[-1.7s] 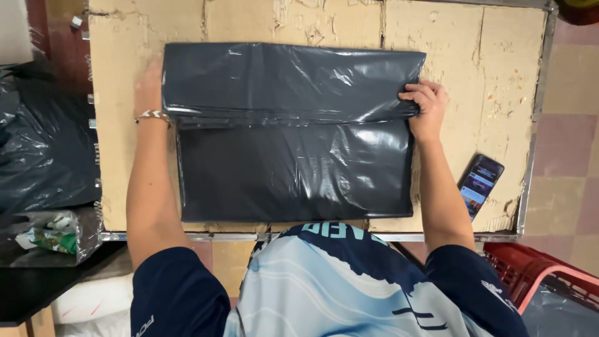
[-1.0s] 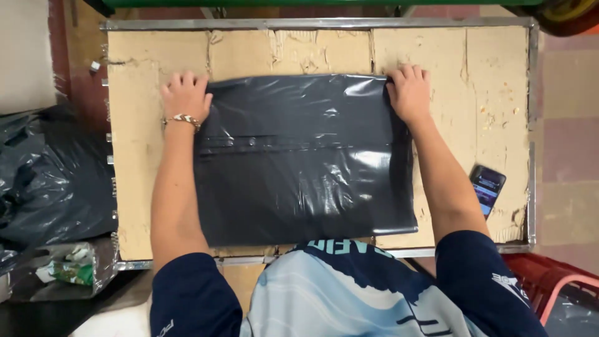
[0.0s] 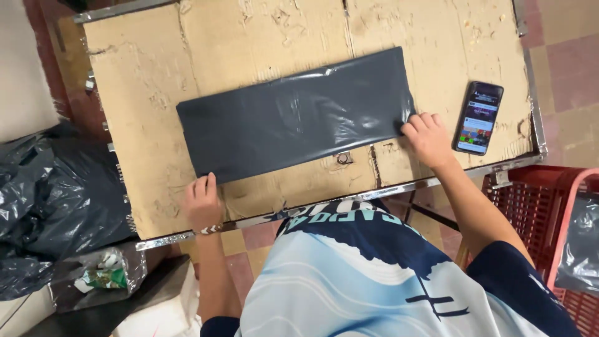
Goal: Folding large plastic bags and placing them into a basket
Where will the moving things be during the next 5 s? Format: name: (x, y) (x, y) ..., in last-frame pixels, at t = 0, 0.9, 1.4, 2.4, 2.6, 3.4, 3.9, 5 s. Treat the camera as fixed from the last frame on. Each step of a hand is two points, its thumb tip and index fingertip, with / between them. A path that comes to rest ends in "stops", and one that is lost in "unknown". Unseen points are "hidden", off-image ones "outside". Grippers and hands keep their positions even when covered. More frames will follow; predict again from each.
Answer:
black plastic bag: (298, 116) (299, 113) (302, 113) (330, 102) (330, 109) (483, 193) (589, 221) (591, 236)
left hand: (212, 182)/(214, 173) (309, 110)/(297, 80) (253, 175)/(238, 148) (284, 114)/(278, 123) (297, 102)/(289, 101) (559, 209)/(547, 205) outside (589, 299)/outside
right hand: (401, 133)/(407, 132) (296, 100)/(302, 67) (336, 104)/(349, 75) (352, 153)/(350, 151) (358, 162)/(364, 159) (565, 249)/outside unknown

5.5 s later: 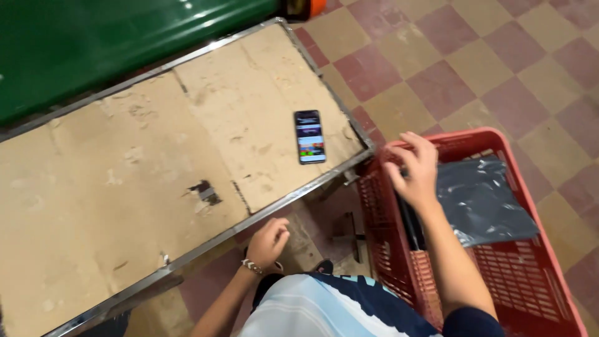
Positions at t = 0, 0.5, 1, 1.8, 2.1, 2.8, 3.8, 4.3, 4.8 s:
black plastic bag: hidden hidden outside outside outside outside outside outside (3, 34)
left hand: (289, 232)/(289, 225) (198, 236)/(198, 227) (117, 233)/(116, 227) (117, 231)/(115, 236) (118, 231)/(116, 234) (115, 229)/(113, 233) (127, 187)/(126, 186) (109, 114)/(124, 116) (83, 102)/(100, 112)
right hand: (383, 164)/(387, 150) (236, 163)/(239, 147) (231, 159)/(237, 141) (236, 162)/(241, 144) (236, 162)/(241, 145) (235, 161)/(239, 145) (237, 164)/(241, 148) (236, 163)/(240, 146) (235, 150)/(238, 142)

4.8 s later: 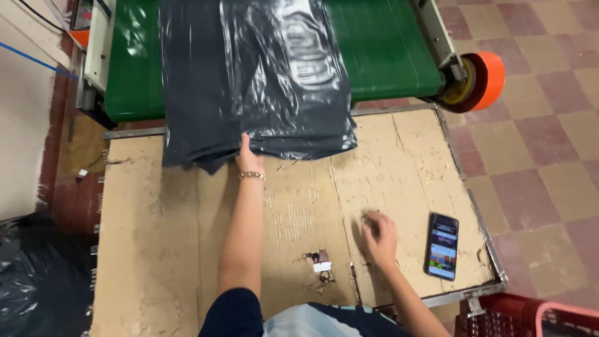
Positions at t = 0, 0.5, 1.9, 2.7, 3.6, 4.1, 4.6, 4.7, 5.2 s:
black plastic bag: (255, 80) (265, 229) outside (256, 202) (262, 239) (268, 199) (269, 181) (269, 180) (262, 173)
left hand: (243, 128)/(246, 137) (223, 255)/(223, 249) outside (184, 265)/(178, 272) (258, 293)/(232, 271) (258, 209)/(240, 192) (274, 185)/(267, 162) (274, 184)/(268, 161) (238, 169)/(230, 148)
right hand: (362, 225)/(367, 216) (388, 193)/(370, 190) (542, 290)/(535, 279) (374, 211)/(380, 215) (330, 264)/(330, 238) (308, 200)/(309, 177) (319, 124)/(338, 108) (323, 115)/(344, 107) (342, 122)/(341, 112)

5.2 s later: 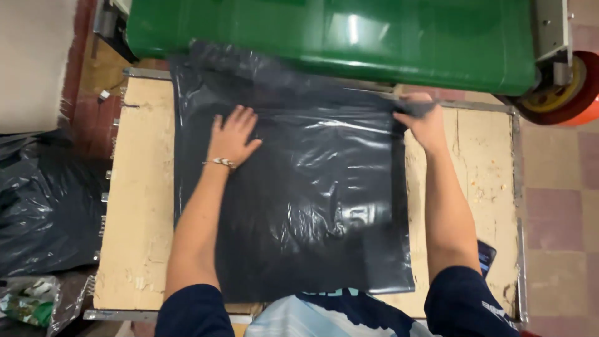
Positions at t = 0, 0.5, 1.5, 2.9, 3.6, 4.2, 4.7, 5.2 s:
black plastic bag: (292, 183) (294, 203) (292, 203) (296, 208) (293, 207) (301, 232) (330, 203) (321, 205)
left hand: (261, 143)/(257, 117) (188, 157)/(185, 136) (191, 136)/(186, 130) (251, 238)/(231, 216) (238, 262)/(226, 230) (292, 267)/(288, 263) (282, 216)/(279, 218) (290, 216)/(275, 219)
right hand: (394, 116)/(397, 103) (391, 164)/(387, 165) (393, 138)/(393, 133) (337, 240)/(357, 212) (352, 220)/(373, 197) (282, 309)/(279, 292) (346, 270)/(346, 261) (338, 272)/(336, 270)

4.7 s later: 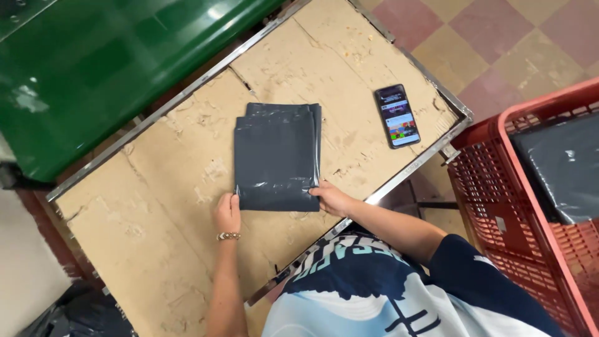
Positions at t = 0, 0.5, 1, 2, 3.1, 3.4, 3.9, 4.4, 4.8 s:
black plastic bag: (277, 159) (276, 167) (285, 163) (588, 144) (584, 166) (566, 140) stops
left hand: (234, 193)/(236, 197) (239, 188)/(233, 199) (258, 159)/(249, 157) (564, 140)/(565, 133) outside (437, 246)/(428, 223) (321, 258)/(318, 244) (256, 266)/(252, 255) (227, 237)/(223, 231)
right hand: (303, 188)/(299, 182) (314, 197)/(312, 197) (326, 188)/(329, 178) outside outside outside (332, 175)/(329, 166) (291, 168)/(289, 152) (293, 165)/(290, 151)

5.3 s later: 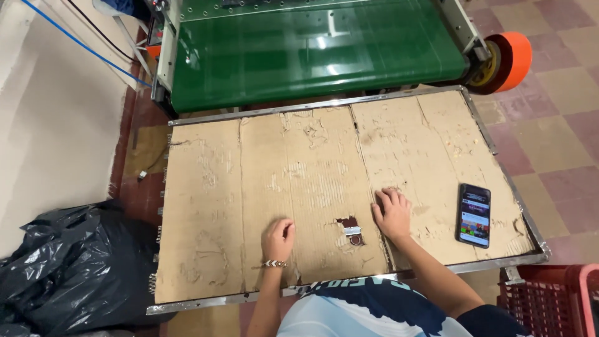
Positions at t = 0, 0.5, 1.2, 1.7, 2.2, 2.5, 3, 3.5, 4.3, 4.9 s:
black plastic bag: outside outside outside outside outside outside outside (290, 111) (293, 160) (305, 146)
left hand: (293, 224)/(292, 222) (293, 224)/(293, 223) (293, 224)/(293, 224) (293, 226)/(293, 225) (296, 186)/(294, 184) (296, 144)/(298, 150) (267, 117)/(281, 120) (276, 170)/(272, 172) (203, 156)/(200, 166) (231, 232)/(222, 237)
right hand: (372, 204)/(376, 192) (372, 203)/(377, 192) (373, 204)/(377, 192) (373, 204)/(377, 192) (372, 205)/(377, 193) (373, 206)/(377, 194) (372, 205)/(375, 192) (385, 175)/(401, 153) (436, 197)/(436, 194) (395, 207)/(404, 196)

